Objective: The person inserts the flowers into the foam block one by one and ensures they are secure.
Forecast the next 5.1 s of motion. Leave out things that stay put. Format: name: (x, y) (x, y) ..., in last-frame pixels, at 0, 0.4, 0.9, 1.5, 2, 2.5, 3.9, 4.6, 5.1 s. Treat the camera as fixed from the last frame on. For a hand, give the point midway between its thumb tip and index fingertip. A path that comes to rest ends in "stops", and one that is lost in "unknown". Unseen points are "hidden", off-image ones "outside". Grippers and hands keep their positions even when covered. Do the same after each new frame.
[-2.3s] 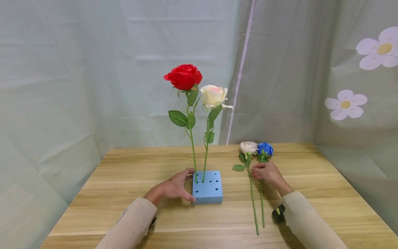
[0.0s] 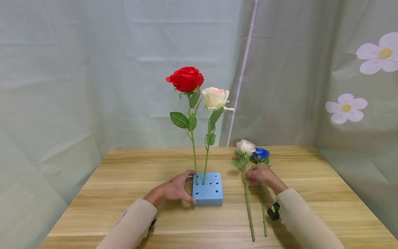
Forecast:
pale pink rose: (244, 172) (245, 165) (244, 157) (242, 149) (241, 142) (241, 137) (232, 123) (228, 126) (224, 129)
right hand: (240, 177) (239, 171) (237, 162) (235, 156) (234, 150) (233, 147) (222, 132) (218, 136) (213, 139)

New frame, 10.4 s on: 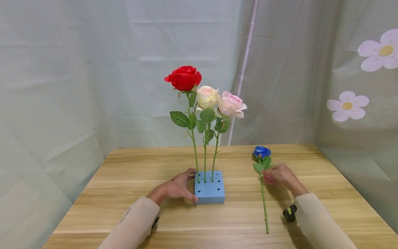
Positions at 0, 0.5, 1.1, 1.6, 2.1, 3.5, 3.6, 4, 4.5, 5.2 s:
blue rose: (261, 174) (260, 173) (260, 175) (261, 174) (259, 169) (251, 148) (251, 146) (251, 136) (250, 124) (246, 118)
right hand: (258, 176) (254, 183) (253, 184) (255, 183) (253, 176) (242, 159) (242, 158) (241, 149) (238, 142) (231, 137)

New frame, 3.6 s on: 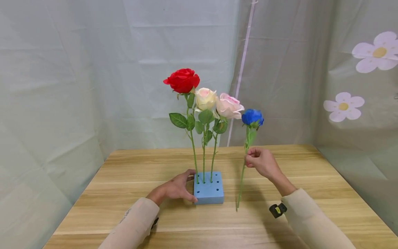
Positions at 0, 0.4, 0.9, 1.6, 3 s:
blue rose: (248, 146) (247, 136) (246, 125) (243, 119) hidden
right hand: (240, 158) (239, 150) (236, 142) (230, 138) unknown

